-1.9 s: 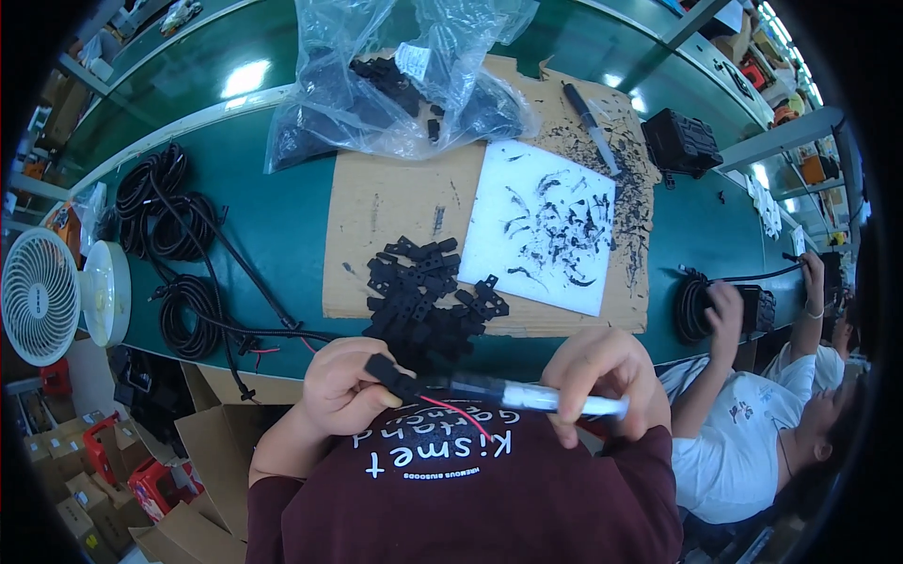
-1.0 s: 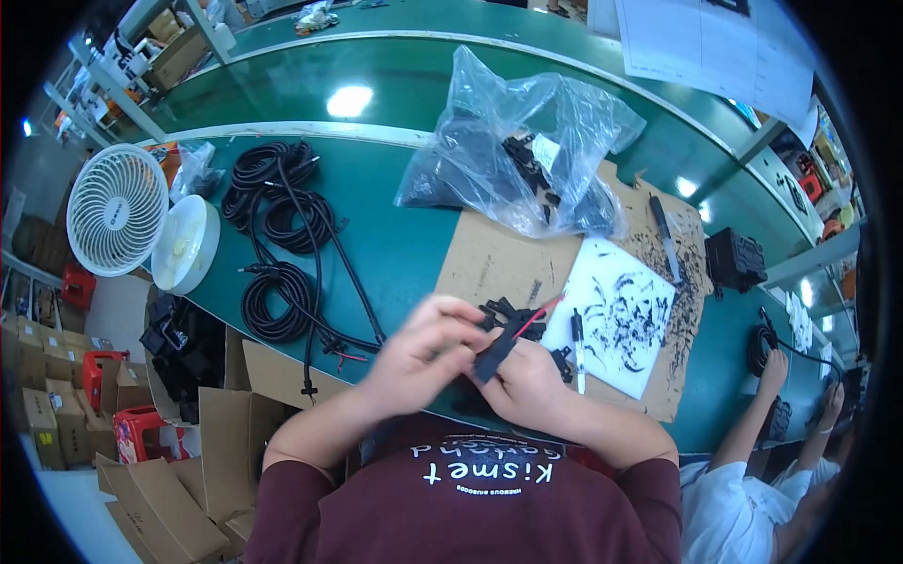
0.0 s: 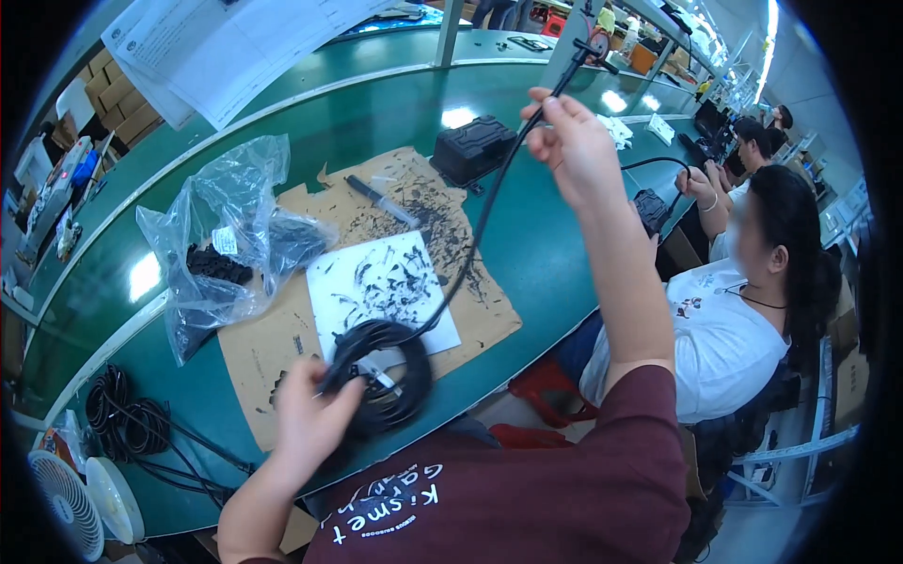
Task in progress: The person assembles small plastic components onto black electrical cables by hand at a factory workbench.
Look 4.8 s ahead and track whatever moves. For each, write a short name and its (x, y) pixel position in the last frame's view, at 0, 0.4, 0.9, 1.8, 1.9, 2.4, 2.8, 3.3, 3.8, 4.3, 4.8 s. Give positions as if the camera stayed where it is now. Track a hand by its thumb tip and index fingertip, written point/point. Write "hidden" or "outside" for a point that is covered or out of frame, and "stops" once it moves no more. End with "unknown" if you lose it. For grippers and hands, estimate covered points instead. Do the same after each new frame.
coiled black cable: (378, 375) (546, 261) (543, 256) stops
coiled black cable: hidden hidden hidden (70, 414) (52, 431) (85, 482) (151, 497) (161, 494) (168, 474) stops
small black plastic tab: hidden hidden hidden hidden hidden hidden hidden hidden hidden (352, 380) (331, 406)
left hand: (355, 386)/(329, 379) (536, 368)/(529, 345) (252, 453)/(246, 446) (77, 427)/(68, 423) (50, 440)/(48, 434) (109, 473)/(94, 473) (193, 482)/(173, 478) (370, 455)/(352, 415) (395, 469)/(407, 471) (314, 448)/(332, 448) (317, 411)/(312, 400)
right hand: (546, 98)/(528, 95) (521, 71)/(520, 69) (481, 129)/(483, 129) (257, 361)/(237, 339) (205, 492)/(163, 424) (260, 549)/(267, 553) (374, 450)/(365, 445) (374, 457)/(350, 445) (419, 458)/(414, 452) (374, 402)/(360, 388) (349, 405)/(341, 395)

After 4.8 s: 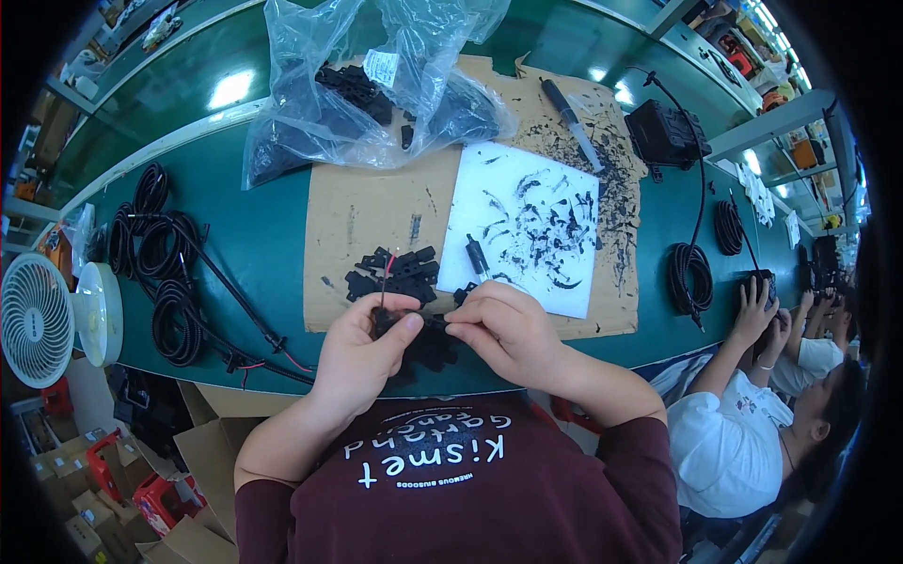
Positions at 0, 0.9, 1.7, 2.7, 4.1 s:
small black plastic tab: (436, 321) (469, 293) (473, 307) (456, 333) (440, 377)
left hand: (414, 319)/(410, 300) (428, 338)/(453, 331) (454, 344)/(472, 334) (440, 375)/(452, 349) (429, 396)/(422, 348)
right hand: (457, 330)/(457, 316) (488, 298)/(472, 273) (493, 321)/(485, 303) (475, 341)/(476, 334) (480, 395)/(474, 373)

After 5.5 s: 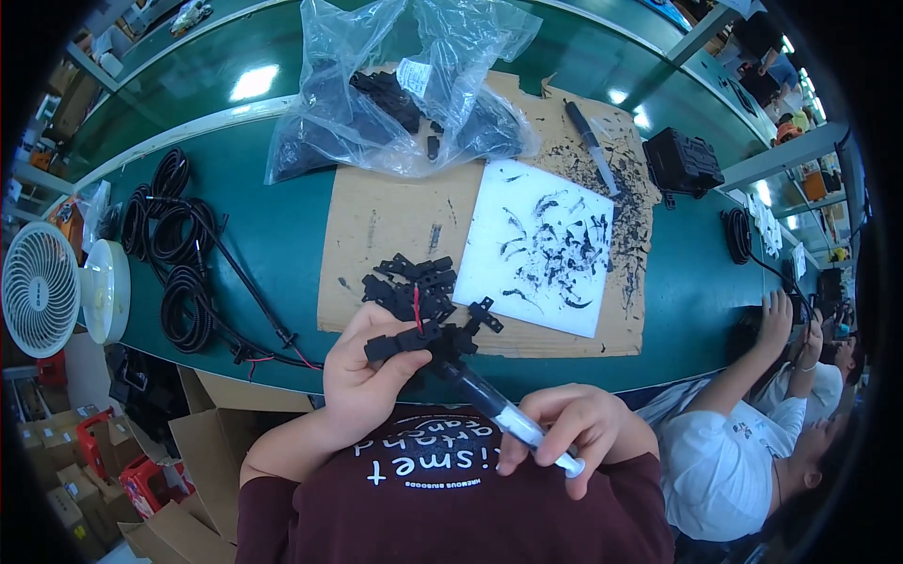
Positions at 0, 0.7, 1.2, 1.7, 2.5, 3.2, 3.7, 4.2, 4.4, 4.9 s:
glue syringe with black tip: (505, 413) (500, 408) (505, 409) (510, 410) (517, 416) (534, 336) (636, 340) stops
coiled black cable: (188, 309) (189, 308) (188, 309) (188, 308) (188, 310) (186, 312) (173, 321) (181, 338) (212, 376) (630, 348)
small black plastic tab: (399, 344) (404, 362) (402, 364) (406, 332) (430, 346) (419, 344) (452, 339) (545, 318) (691, 284) (834, 179)
left hand: (422, 358)/(423, 336) (427, 362)/(421, 334) (427, 363)/(407, 338) (419, 366)/(407, 346) (410, 373)/(414, 351) (395, 364)/(404, 351) (425, 370)/(426, 353) (180, 299)/(185, 273) (159, 310)/(150, 272) (623, 329)/(607, 293)
right hand: (579, 492)/(539, 456) (578, 488)/(533, 451) (585, 489)/(537, 452) (595, 487)/(545, 450) (606, 485)/(548, 445) (543, 433)/(530, 379) (421, 381)/(412, 354) (468, 342)/(450, 337) (615, 295)/(602, 277) (811, 186)/(808, 176)

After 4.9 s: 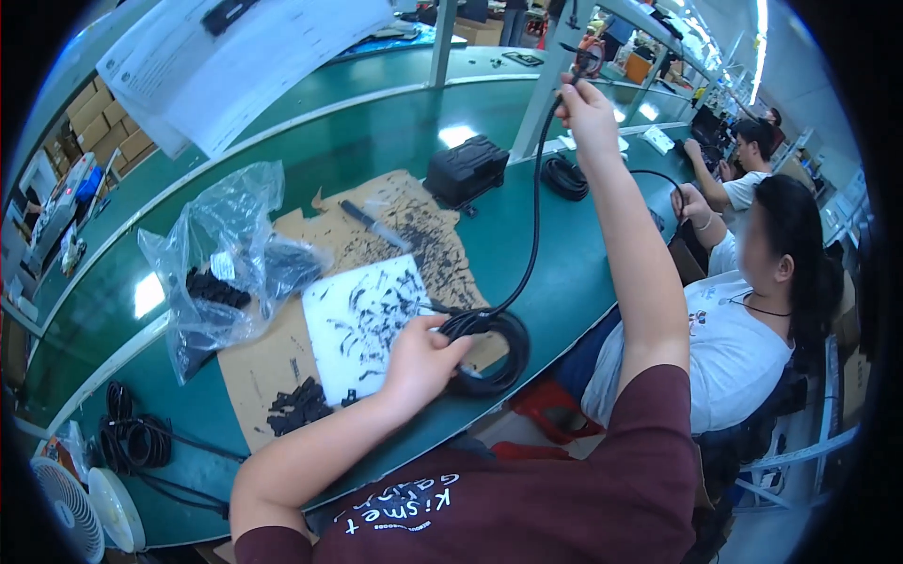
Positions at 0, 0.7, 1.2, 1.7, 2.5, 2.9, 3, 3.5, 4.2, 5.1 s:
coiled black cable: (483, 351) (527, 314) (547, 299) (513, 314) stops
coiled black cable: (145, 441) (145, 441) (143, 445) (146, 440) (164, 483) (175, 483) (176, 485) (188, 477) (204, 479) (200, 482)
small black plastic tab: hidden hidden hidden hidden hidden hidden hidden hidden (355, 400) (313, 437)
left hand: (467, 342)/(444, 323) (350, 464)/(354, 449) (150, 456)/(140, 447) (174, 445)/(153, 438) (268, 508)/(224, 471) (306, 527)/(303, 499) (311, 522)/(307, 501) (330, 495)/(321, 481) (309, 430)/(306, 419) (313, 446)/(309, 429)
right hand: (561, 83)/(555, 78) (462, 146)/(467, 145) (477, 144)/(482, 133) (270, 456)/(266, 440) (316, 506)/(312, 496) (355, 489)/(349, 484) (353, 490)/(347, 484) (341, 470)/(338, 463) (360, 409)/(357, 394) (335, 450)/(322, 442)

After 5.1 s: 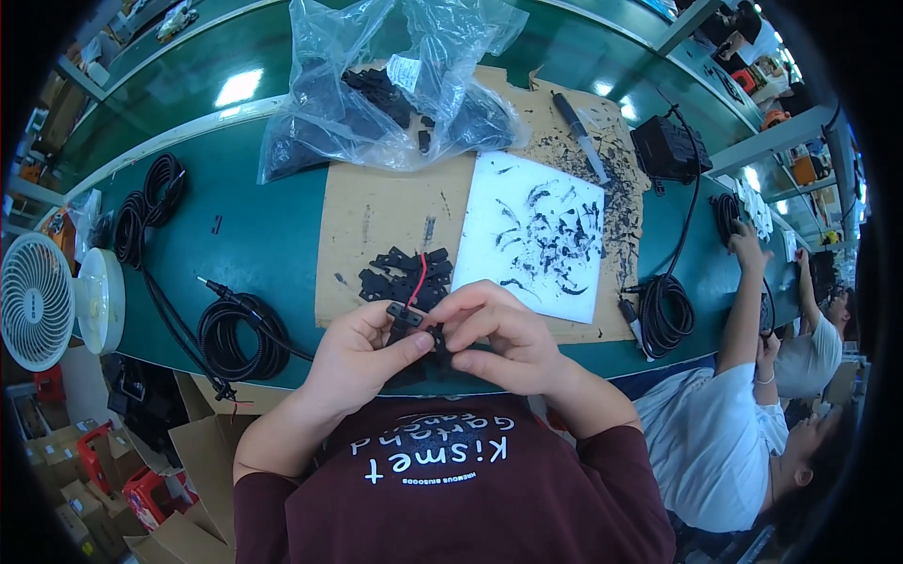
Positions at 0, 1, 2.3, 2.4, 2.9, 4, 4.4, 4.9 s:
coiled black cable: (244, 337) (258, 343) stops
small black plastic tab: (439, 336) hidden (468, 301) (467, 301) (453, 315) (420, 352) (417, 371) (420, 381)
left hand: (425, 343)/(428, 319) (419, 347)/(430, 318) (452, 348)/(451, 376) (447, 344)/(446, 373) (433, 367)/(442, 316) (429, 380)/(420, 311) (433, 396)/(442, 331) (431, 396)/(420, 371)
right hand: (457, 363)/(453, 349) (443, 320)/(449, 312) (486, 312)/(467, 291) (488, 313)/(468, 290) (478, 327)/(477, 316) (464, 371)/(460, 359) (462, 383)/(460, 371) (455, 381)/(452, 369)

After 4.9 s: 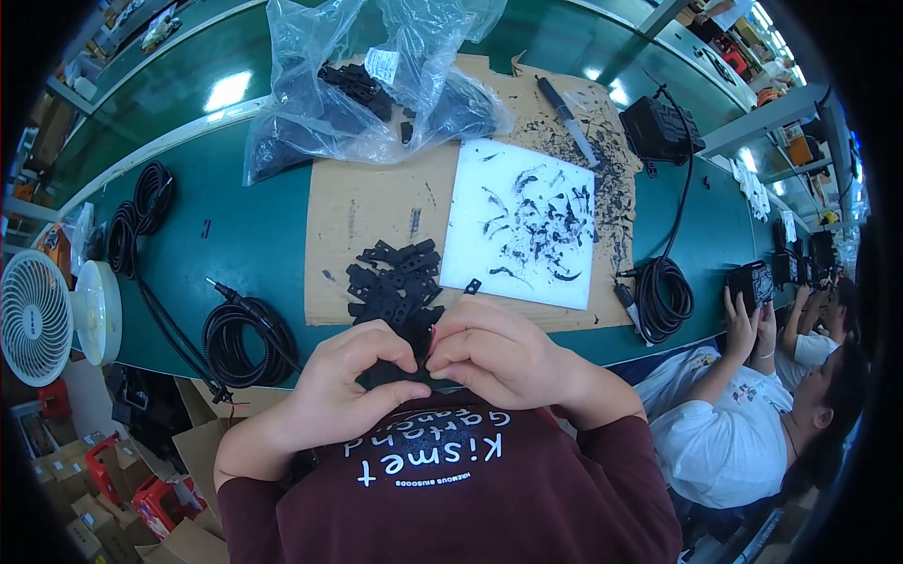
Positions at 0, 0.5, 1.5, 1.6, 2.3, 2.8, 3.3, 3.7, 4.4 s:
glue syringe with black tip: (631, 310) (631, 310) (631, 310) (631, 310) (636, 302) (532, 306) (516, 363) (515, 363) (495, 369)
small black plastic tab: (409, 375) (402, 362) (377, 280) (377, 278) (361, 289) (371, 298) (382, 313) (389, 320) (392, 333)
left hand: (421, 390)/(408, 364) (417, 385)/(417, 367) (392, 302)/(393, 293) (390, 301)/(390, 292) (378, 306)/(382, 299) (391, 316)/(393, 302) (402, 328)/(400, 302) (408, 335)/(398, 298) (403, 342)/(401, 316)
right hand: (445, 374)/(440, 361) (443, 373)/(443, 363) (588, 206)/(594, 195) (620, 197)/(625, 186) (641, 330)/(647, 319) (585, 320)/(564, 296) (636, 370)/(556, 373) (649, 345)/(557, 390) (615, 399)/(517, 409)

